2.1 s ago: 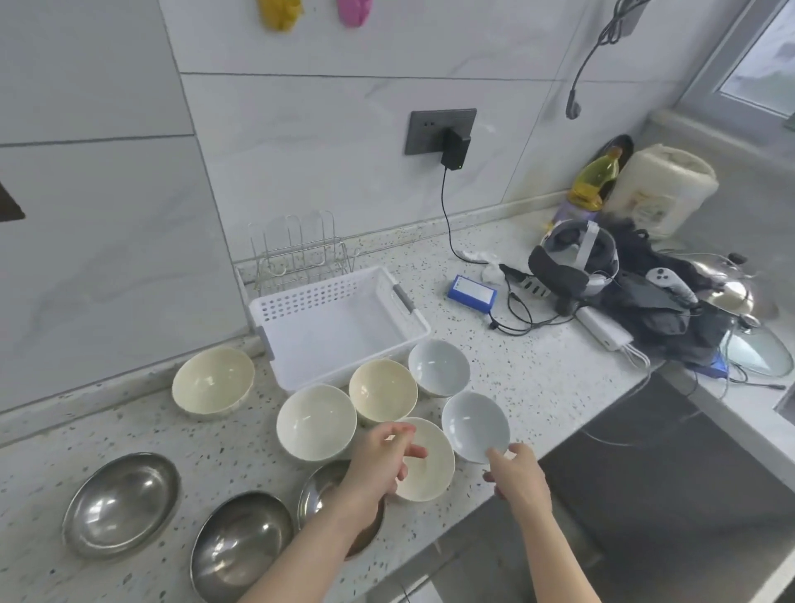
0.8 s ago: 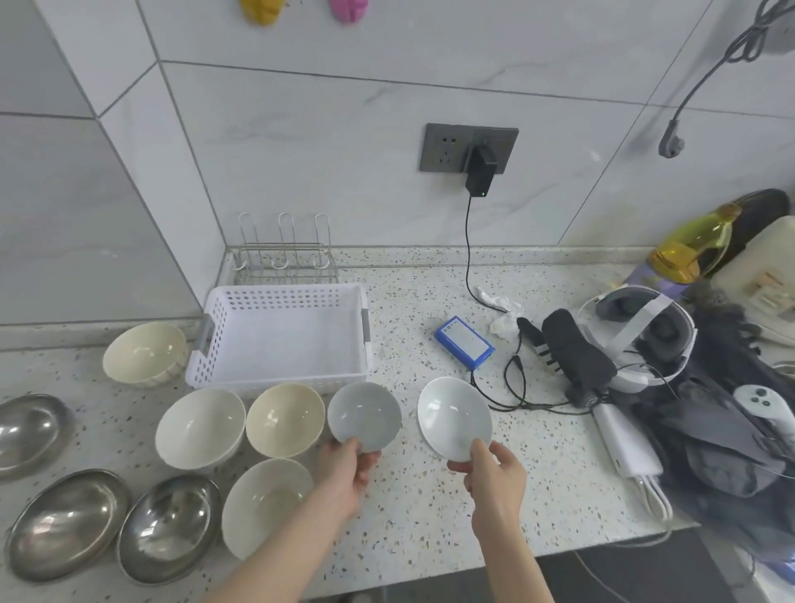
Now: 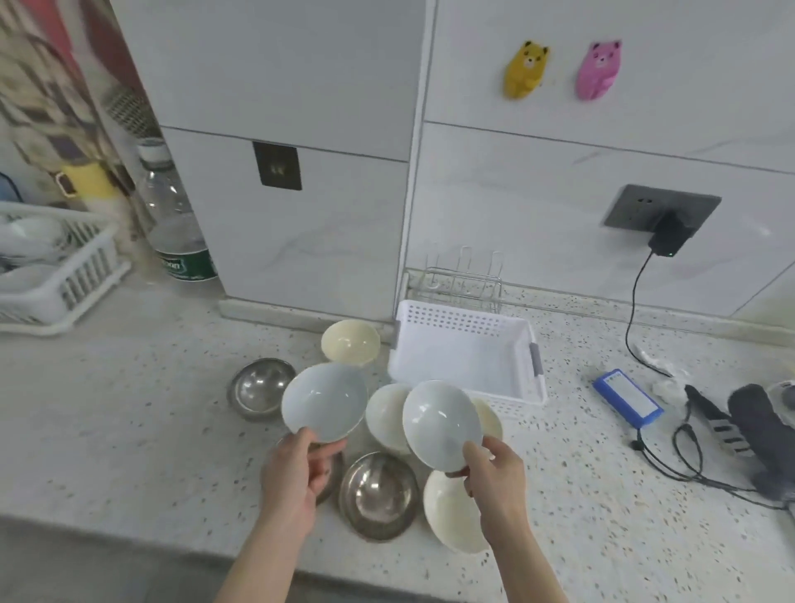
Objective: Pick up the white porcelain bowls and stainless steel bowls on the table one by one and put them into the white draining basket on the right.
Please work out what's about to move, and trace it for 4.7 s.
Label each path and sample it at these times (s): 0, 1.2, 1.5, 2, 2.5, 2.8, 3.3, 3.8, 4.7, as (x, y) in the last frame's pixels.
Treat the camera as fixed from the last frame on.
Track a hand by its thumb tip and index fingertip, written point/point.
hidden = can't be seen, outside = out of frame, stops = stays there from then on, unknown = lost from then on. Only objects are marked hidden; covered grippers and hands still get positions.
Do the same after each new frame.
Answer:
pale blue-white porcelain bowl: (441, 425) (90, 348) (57, 283) (9, 241) outside outside outside (1, 283) hidden
pale blue-white porcelain bowl: (324, 402) outside outside outside outside outside outside outside outside
left hand: (320, 441)/(325, 432) outside outside outside outside outside outside outside outside
right hand: (466, 448)/(458, 438) (113, 371)/(115, 371) (73, 301)/(96, 295) (43, 256)/(43, 250) (34, 272)/(35, 279) (33, 278)/(35, 285) (43, 283)/(56, 287) (36, 244)/(38, 257) (43, 275)/(14, 272)

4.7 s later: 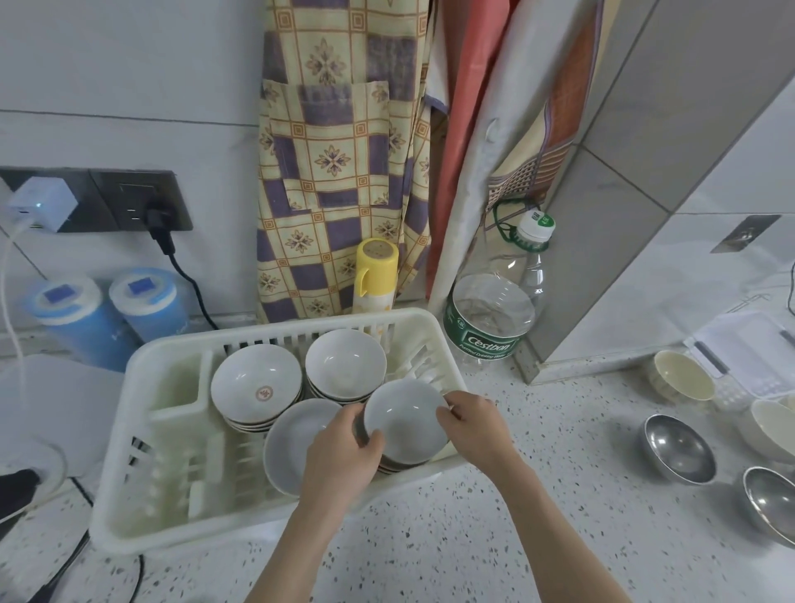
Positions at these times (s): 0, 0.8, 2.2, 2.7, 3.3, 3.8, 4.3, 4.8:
pale blue-white porcelain bowl: (406, 420) (404, 427) (564, 478) hidden hidden hidden hidden hidden
white porcelain bowl: (773, 429) (773, 429) (773, 429) (773, 429) (773, 429) (773, 430) outside outside
left hand: (377, 423)/(374, 410) (375, 438)/(367, 415) (769, 548)/(751, 518) outside (770, 441)/(758, 442) (765, 450)/(763, 442) outside/(789, 450) outside
right hand: (448, 413)/(457, 424) (436, 400)/(430, 386) outside outside outside outside outside outside

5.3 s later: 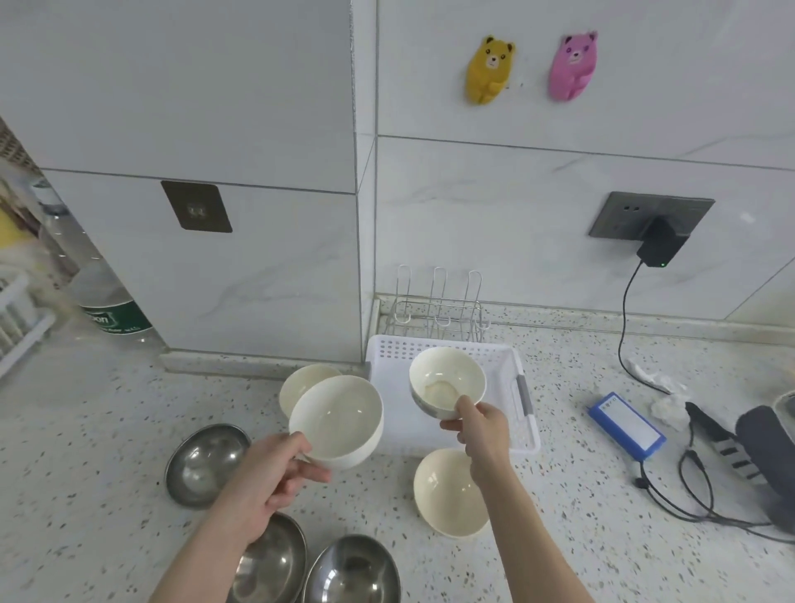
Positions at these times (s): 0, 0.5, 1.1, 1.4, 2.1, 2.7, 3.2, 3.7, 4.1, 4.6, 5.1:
white porcelain bowl: (447, 382) (409, 370) (408, 378) (422, 372) (405, 394) stops
white porcelain bowl: (337, 421) (348, 400) (354, 390) (381, 374) (417, 364) (406, 367) (407, 370) (404, 367) stops
cream ribbed porcelain bowl: (304, 385) (304, 385) (304, 385) (304, 385) (304, 385) (304, 385) (304, 385) (304, 385) (304, 385) (304, 385) (305, 410)
left hand: (306, 450)/(315, 440) (319, 424)/(327, 413) (330, 412)/(337, 398) (353, 391)/(363, 381) (395, 362)/(374, 351) (382, 369)/(374, 353) (381, 371)/(373, 353) (376, 367)/(369, 351) (301, 418)/(312, 427) (311, 420)/(312, 423) (301, 441)/(306, 438)
right hand: (461, 405)/(454, 411) (423, 379)/(434, 370) (418, 395)/(427, 380) (418, 382)/(436, 381) (442, 379)/(434, 371) (429, 378)/(421, 371) (432, 381)/(419, 388) (437, 371)/(435, 371) (496, 412)/(484, 403) (502, 504)/(493, 512) (472, 519)/(469, 520)

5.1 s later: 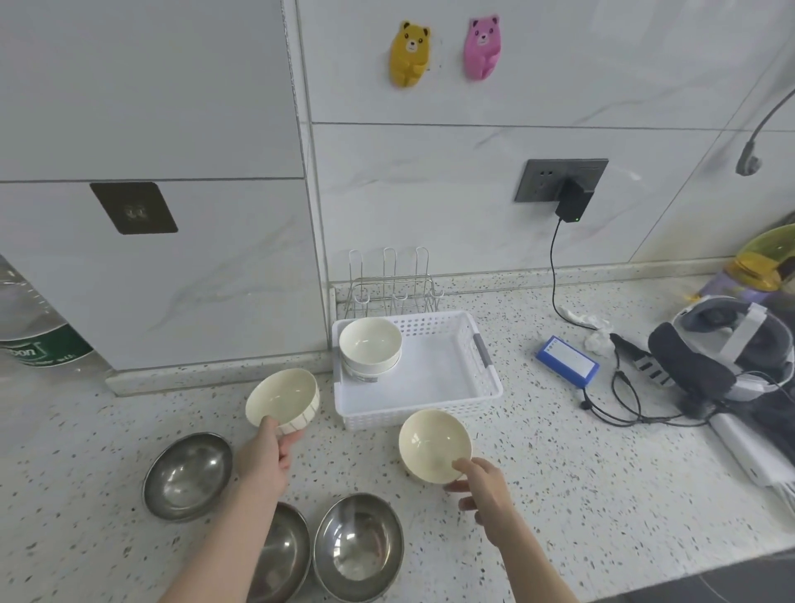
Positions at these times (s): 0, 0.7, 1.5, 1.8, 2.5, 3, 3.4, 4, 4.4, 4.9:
cream ribbed porcelain bowl: (435, 446) (460, 401) (453, 340) (438, 342) (431, 346) (435, 356) (437, 363) stops
cream ribbed porcelain bowl: (282, 402) (312, 374) (350, 364) (349, 361) (362, 349) (434, 330) (442, 329) (435, 339) stops
left hand: (283, 432)/(288, 429) (301, 405)/(308, 402) (339, 392)/(348, 388) (339, 385)/(347, 382) (354, 374)/(359, 367) (417, 348)/(419, 339) (434, 336)/(422, 320) (432, 343)/(423, 330) (431, 343)/(412, 319) (373, 380)/(367, 375)
right hand: (456, 464)/(453, 466) (497, 424)/(485, 426) (478, 350)/(470, 354) (459, 351)/(457, 354) (454, 356)/(452, 364) (458, 339)/(450, 328) (462, 341)/(462, 329) (460, 344)/(460, 338) (455, 336)/(459, 338) (458, 359)/(463, 353)

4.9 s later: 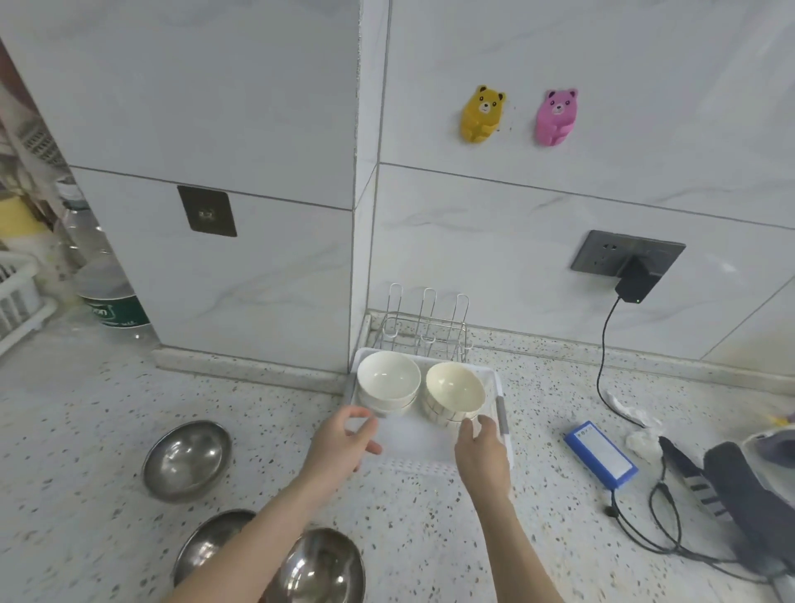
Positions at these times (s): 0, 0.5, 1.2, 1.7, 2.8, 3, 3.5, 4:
stainless steel bowl: (319, 571) (319, 571) (333, 578) (434, 497) (465, 434) (464, 439) (455, 443) hidden
stainless steel bowl: (211, 543) (211, 543) (226, 563) (290, 498) (380, 419) (382, 420) (383, 416) (395, 423)
left hand: (374, 417)/(371, 409) (176, 518)/(175, 523) (184, 586)/(187, 550) (254, 504)/(249, 475) (356, 426)/(360, 429) (357, 427)/(360, 431) (360, 422)/(362, 425) (365, 422)/(366, 430)
right hand: (469, 419)/(478, 414) (373, 541)/(396, 533) outside/(365, 597) (454, 543)/(473, 521) (506, 417)/(498, 428) (502, 425)/(493, 425) (493, 436)/(496, 423) (429, 415)/(425, 391)

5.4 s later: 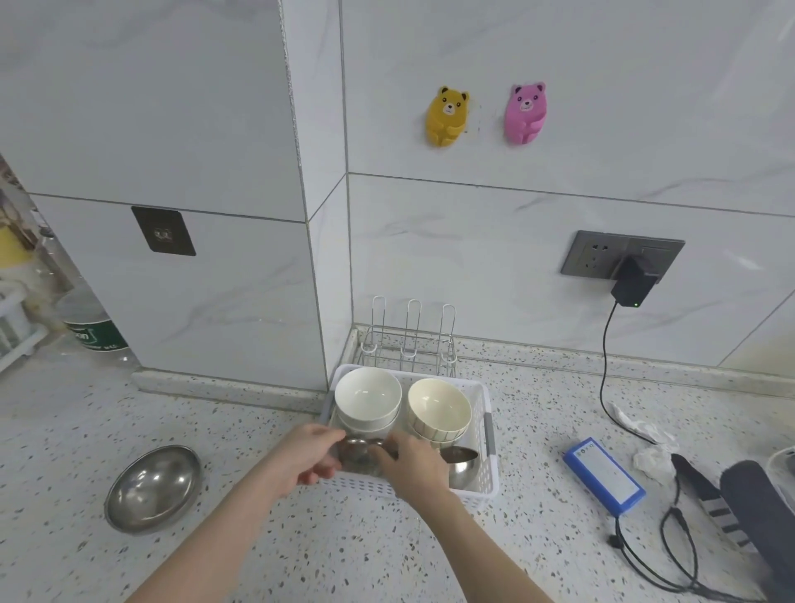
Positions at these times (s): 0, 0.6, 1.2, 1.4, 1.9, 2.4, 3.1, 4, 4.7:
stainless steel bowl: (153, 489) (153, 489) (153, 489) (151, 483) (201, 434) (288, 418) (364, 386) (356, 418) (356, 431)
left hand: (344, 435)/(341, 435) (259, 446)/(258, 435) (130, 509)/(110, 493) (124, 511)/(130, 484) (178, 447)/(189, 452) (270, 415)/(274, 430) (340, 365)/(346, 340) (344, 403)/(341, 393) (329, 429)/(340, 416)
right hand: (370, 441)/(385, 445) (356, 458)/(357, 429) (202, 523)/(221, 483) (201, 516)/(220, 475) (226, 462)/(255, 416) (318, 427)/(309, 407) (397, 390)/(398, 398) (383, 407)/(389, 419) (382, 428)/(387, 412)

